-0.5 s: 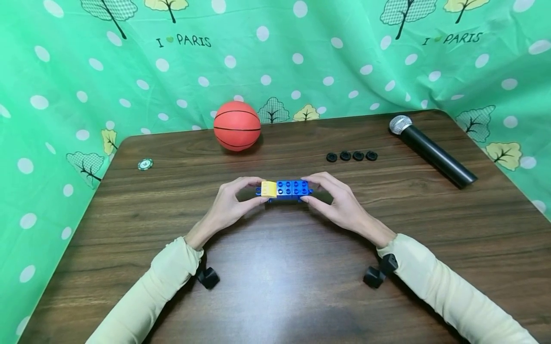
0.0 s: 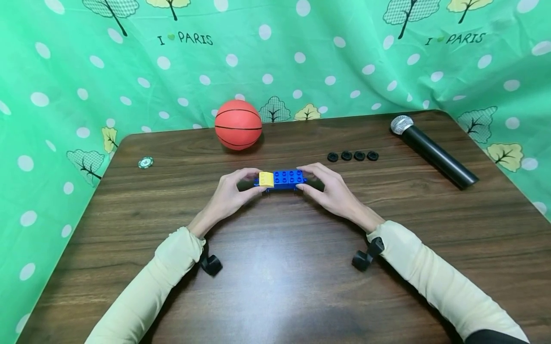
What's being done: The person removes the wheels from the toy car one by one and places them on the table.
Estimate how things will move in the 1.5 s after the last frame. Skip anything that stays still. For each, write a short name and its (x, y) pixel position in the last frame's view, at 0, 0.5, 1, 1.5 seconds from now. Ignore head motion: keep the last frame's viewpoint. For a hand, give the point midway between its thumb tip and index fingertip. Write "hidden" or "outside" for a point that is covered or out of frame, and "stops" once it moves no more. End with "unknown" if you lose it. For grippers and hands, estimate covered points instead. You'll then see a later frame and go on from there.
right hand: (307, 178) (303, 170) stops

